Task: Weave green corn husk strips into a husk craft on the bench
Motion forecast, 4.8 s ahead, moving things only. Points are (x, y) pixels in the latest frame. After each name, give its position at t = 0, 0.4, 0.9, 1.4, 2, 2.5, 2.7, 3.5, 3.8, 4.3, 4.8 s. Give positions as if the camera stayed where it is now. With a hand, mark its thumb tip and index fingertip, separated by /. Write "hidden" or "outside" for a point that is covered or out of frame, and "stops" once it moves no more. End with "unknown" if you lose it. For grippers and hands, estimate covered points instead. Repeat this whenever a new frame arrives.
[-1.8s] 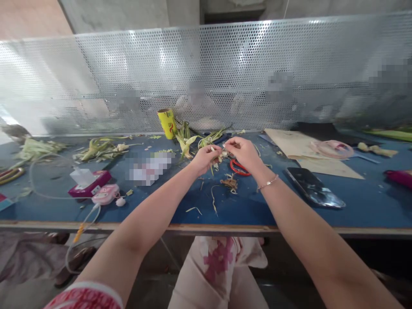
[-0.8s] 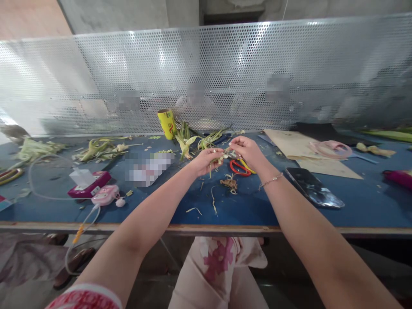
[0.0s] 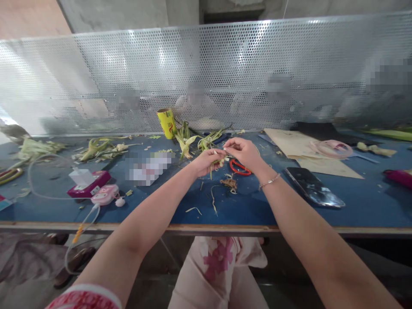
left hand: (226, 157)/(224, 154) (227, 157)/(224, 155) (226, 155)/(224, 154) (225, 153)/(223, 153) (223, 152)/(222, 153) stops

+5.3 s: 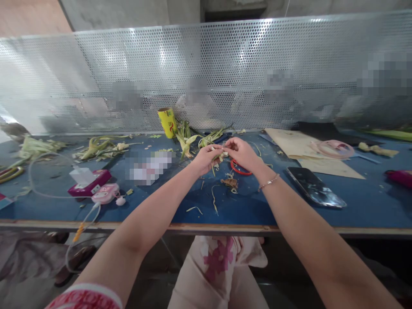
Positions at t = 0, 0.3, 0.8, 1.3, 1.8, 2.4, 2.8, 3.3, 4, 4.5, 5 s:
left hand: (225, 150)/(223, 149) (224, 149)/(222, 149) (222, 148)/(222, 146) (223, 147)/(221, 147) (223, 147)/(221, 144) (227, 147)/(223, 148) (227, 147)/(223, 149) (225, 145)/(226, 145) (232, 147)/(228, 149) stops
right hand: (222, 149)/(226, 147) (222, 148)/(223, 148) (222, 145)/(222, 146) (223, 147)/(227, 145) (222, 149)/(225, 148) (225, 148)/(227, 149) (225, 146)/(227, 149) (224, 143)/(228, 146) (231, 145)/(235, 146) (231, 146)/(236, 148) (228, 140)/(231, 144)

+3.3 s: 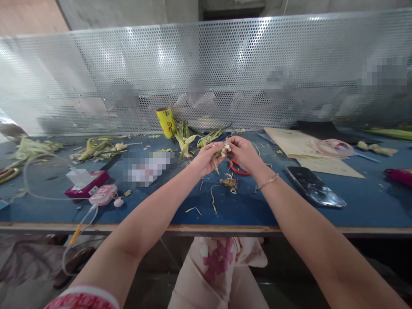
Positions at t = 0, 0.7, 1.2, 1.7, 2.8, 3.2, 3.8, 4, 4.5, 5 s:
left hand: (224, 145)/(225, 145) (231, 148)/(227, 149) (233, 146)/(227, 149) (230, 146)/(226, 149) (229, 145)/(225, 149) (229, 144)/(225, 148) (229, 145)/(225, 147) (229, 146)/(225, 148) (229, 146)/(226, 145) (226, 145)/(222, 147)
right hand: (223, 143)/(227, 146) (230, 145)/(234, 146) (230, 146)/(235, 148) (227, 140)/(230, 144) stops

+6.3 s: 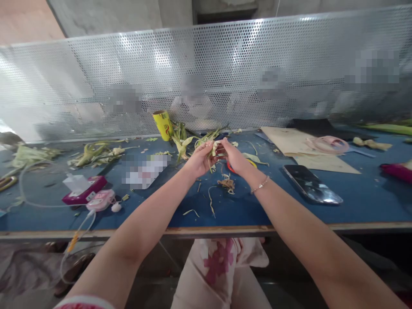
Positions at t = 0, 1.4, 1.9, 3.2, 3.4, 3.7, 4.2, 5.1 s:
left hand: (215, 142)/(214, 144) (217, 148)/(211, 150) (209, 141)/(206, 144) (220, 147)/(217, 151) (216, 144)/(212, 148) (215, 142)/(211, 147) (213, 141)/(210, 146) (206, 143)/(207, 149)
right hand: (223, 137)/(210, 145) (229, 132)/(230, 121) (235, 132)/(244, 115) (217, 140)/(219, 145) (219, 139)/(223, 146) (221, 137)/(225, 146) (214, 143)/(220, 150) (214, 151)/(220, 155)

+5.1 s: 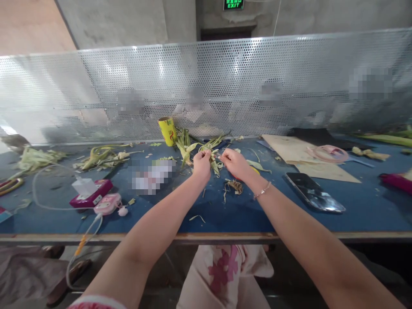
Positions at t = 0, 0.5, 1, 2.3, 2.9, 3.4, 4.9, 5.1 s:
small pale green corn husk craft: (214, 160) (214, 160) (215, 160) (218, 155) (221, 156) (220, 157) (226, 160) (226, 160)
left hand: (211, 149)/(212, 155) (213, 150)/(212, 154) (213, 150)/(212, 156) (219, 151)/(213, 148) (224, 153)/(217, 151) (222, 151)/(219, 153) (222, 156)/(226, 157) (221, 156)/(226, 158)
right hand: (219, 157)/(225, 161) (222, 151)/(225, 156) (218, 150)/(222, 157) (220, 152)/(223, 153) (221, 153)/(224, 155) (221, 151)/(224, 153) (224, 148)/(230, 154) (224, 148)/(230, 154)

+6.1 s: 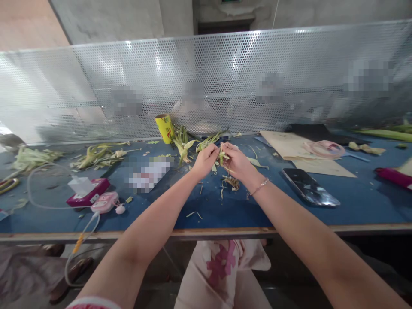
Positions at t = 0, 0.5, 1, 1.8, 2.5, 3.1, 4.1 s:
left hand: (221, 149)/(216, 157) (216, 146)/(213, 154) (210, 149)/(208, 153) (214, 150)/(210, 155) (218, 154)/(215, 152) stops
right hand: (220, 145)/(225, 150) (218, 148)/(223, 152) (219, 158)/(223, 163) (219, 157)/(224, 163) (221, 155)/(226, 160) (220, 157)/(224, 161) (222, 149)/(224, 153)

